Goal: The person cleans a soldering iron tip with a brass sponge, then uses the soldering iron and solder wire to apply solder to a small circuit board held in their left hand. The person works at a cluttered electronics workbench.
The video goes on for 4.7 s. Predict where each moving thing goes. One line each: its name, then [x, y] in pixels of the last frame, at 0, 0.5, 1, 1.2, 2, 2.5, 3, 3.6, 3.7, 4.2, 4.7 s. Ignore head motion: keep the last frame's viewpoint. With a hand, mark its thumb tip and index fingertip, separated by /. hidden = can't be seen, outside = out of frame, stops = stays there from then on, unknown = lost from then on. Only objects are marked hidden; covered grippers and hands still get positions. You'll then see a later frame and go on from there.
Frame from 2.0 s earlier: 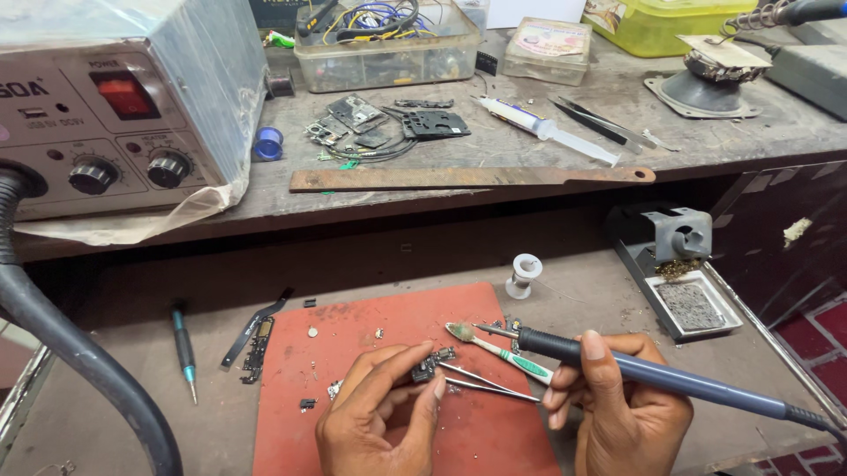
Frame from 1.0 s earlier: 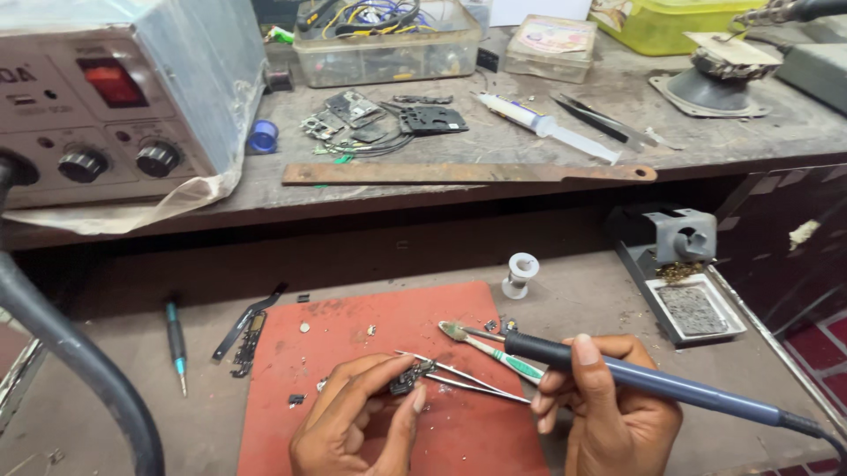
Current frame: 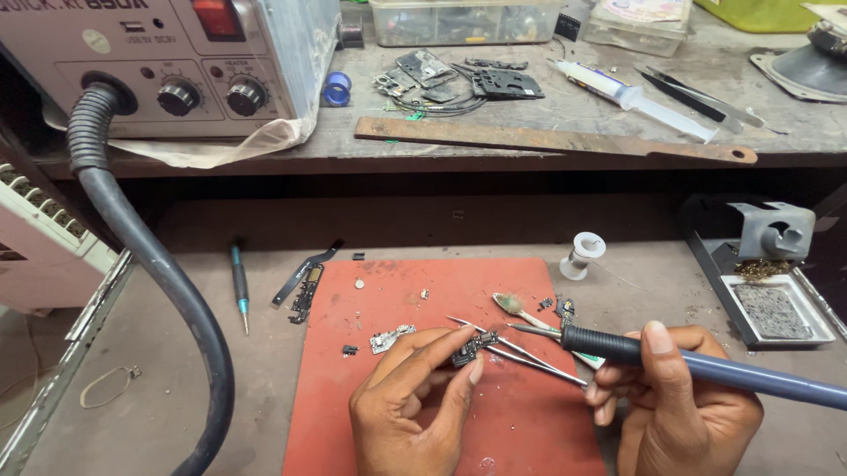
blue soldering iron with black grip: [693, 365] [686, 364] [682, 367] [681, 365] [673, 380] [670, 385] [667, 389] stops
left hand: [473, 365]/[470, 326] [477, 370]/[468, 332] [479, 373]/[467, 326] [475, 372]/[465, 329] [472, 367]/[459, 318] [465, 366]/[456, 326] stops
right hand: [659, 330]/[640, 350] [656, 334]/[639, 353] [651, 341]/[634, 352] [649, 346]/[631, 349] [650, 373]/[627, 361] [644, 376]/[630, 359] [643, 379]/[629, 359] [638, 380]/[631, 360] [636, 382]/[630, 361] [633, 383]/[622, 362] [632, 381]/[623, 360]

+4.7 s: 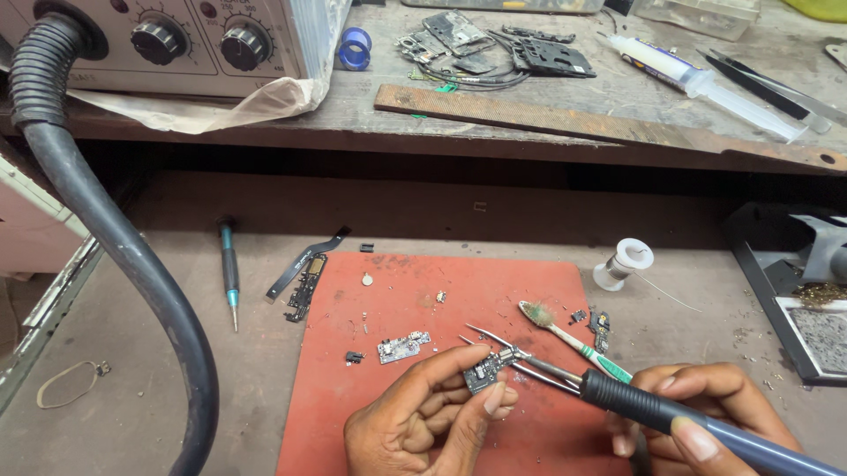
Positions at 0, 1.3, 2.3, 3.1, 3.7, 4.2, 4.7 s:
blue soldering iron with black grip: [715, 431] [715, 431] [715, 423] [710, 412] [740, 376] [718, 399] [707, 397]
left hand: [490, 390]/[474, 342] [484, 386]/[473, 337] [469, 377]/[464, 321] [471, 379]/[467, 336] [467, 374]/[463, 330] [469, 377]/[465, 334] [478, 382]/[476, 337]
right hand: [678, 416]/[667, 389] [682, 417]/[669, 390] [693, 411]/[673, 391] [669, 407]/[661, 377] [718, 368]/[683, 351] [688, 398]/[673, 384] [681, 401]/[658, 372]

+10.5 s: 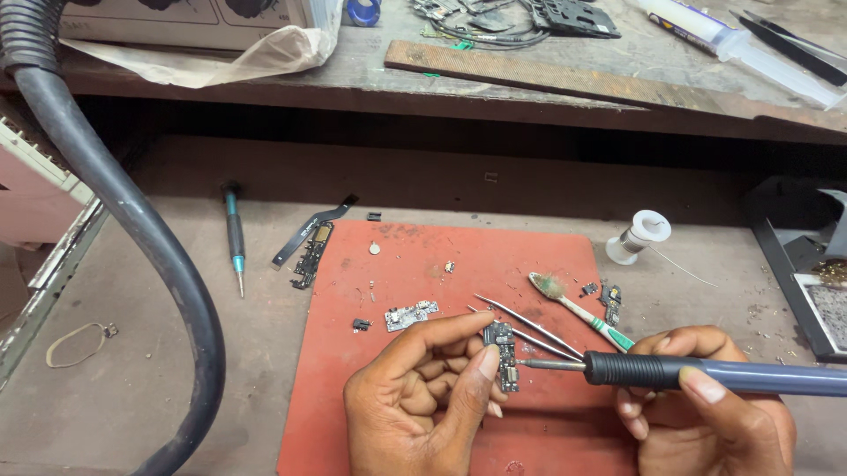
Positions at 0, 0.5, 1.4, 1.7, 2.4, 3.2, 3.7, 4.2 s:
blue soldering iron with black grip: [724, 377] [730, 373] [737, 373] [749, 370] [745, 375] [721, 377] [719, 378] [715, 379]
small black circuit board: [502, 356] [503, 352] [504, 335] [506, 341] [510, 351] [507, 353] [505, 353] [499, 350]
left hand: [487, 356]/[486, 317] [488, 354]/[483, 315] [499, 360]/[485, 313] [509, 373]/[482, 335] [523, 386]/[487, 349] [528, 390]/[487, 357] [524, 389]/[483, 359] [520, 388]/[479, 360]
right hand: [700, 380]/[673, 354] [705, 374]/[678, 352] [707, 367]/[689, 345] [732, 351]/[690, 373] [727, 349]/[682, 376] [691, 350]/[669, 385] [689, 353]/[667, 385] [685, 357]/[664, 384]

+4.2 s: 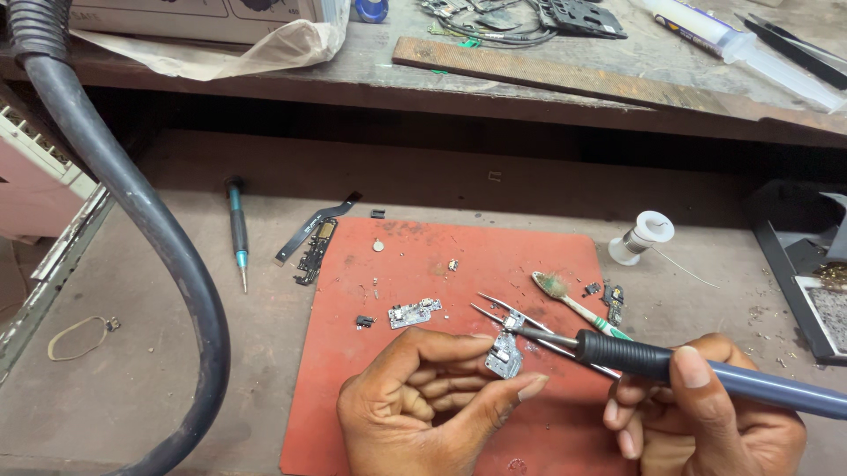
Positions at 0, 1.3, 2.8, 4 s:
blue soldering iron with black grip: [720, 377] [721, 376] [717, 380] [705, 389]
left hand: [526, 383]/[485, 355] [523, 379]/[486, 353] [520, 375]/[481, 349] [515, 363]/[476, 340]
right hand: [690, 355]/[669, 381] [696, 353]/[670, 379] [687, 363]/[667, 371] [675, 377]/[670, 360]

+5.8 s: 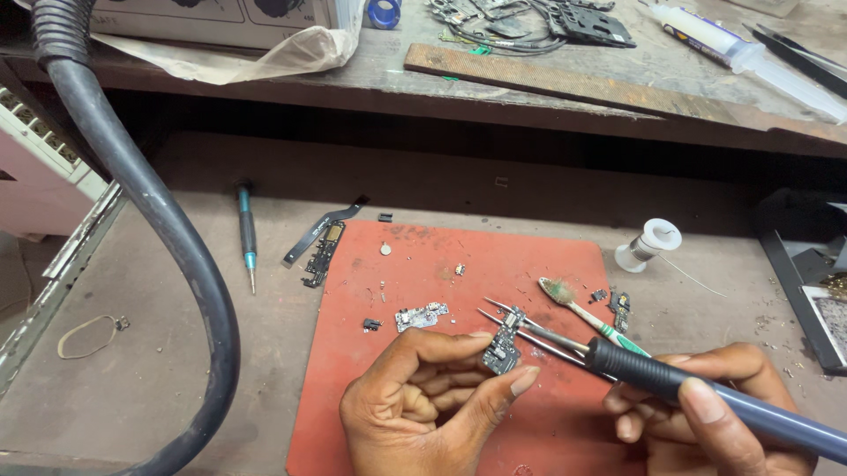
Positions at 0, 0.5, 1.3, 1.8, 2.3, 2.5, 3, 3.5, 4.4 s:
blue soldering iron with black grip: [723, 401] [727, 399] [731, 400] [730, 401] [721, 398] [717, 400] [730, 401] [754, 392] [756, 390]
small black circuit board: [504, 344] [505, 347] [505, 347] [508, 347] [508, 349] [507, 349] [507, 344] [495, 337] [517, 361]
left hand: [518, 373]/[483, 350] [515, 374]/[484, 351] [513, 376]/[486, 348] [516, 376]/[488, 350] [518, 377]/[490, 351] [516, 377]/[488, 352] [514, 376]/[490, 344] [482, 352]/[476, 302] [481, 357]/[487, 336]
right hand: [695, 389]/[687, 381] [700, 386]/[692, 378] [706, 387]/[693, 376] [705, 388]/[692, 376] [694, 387]/[690, 376] [689, 388]/[687, 371] [702, 386]/[700, 372] [752, 371]/[705, 378] [780, 371]/[694, 411]

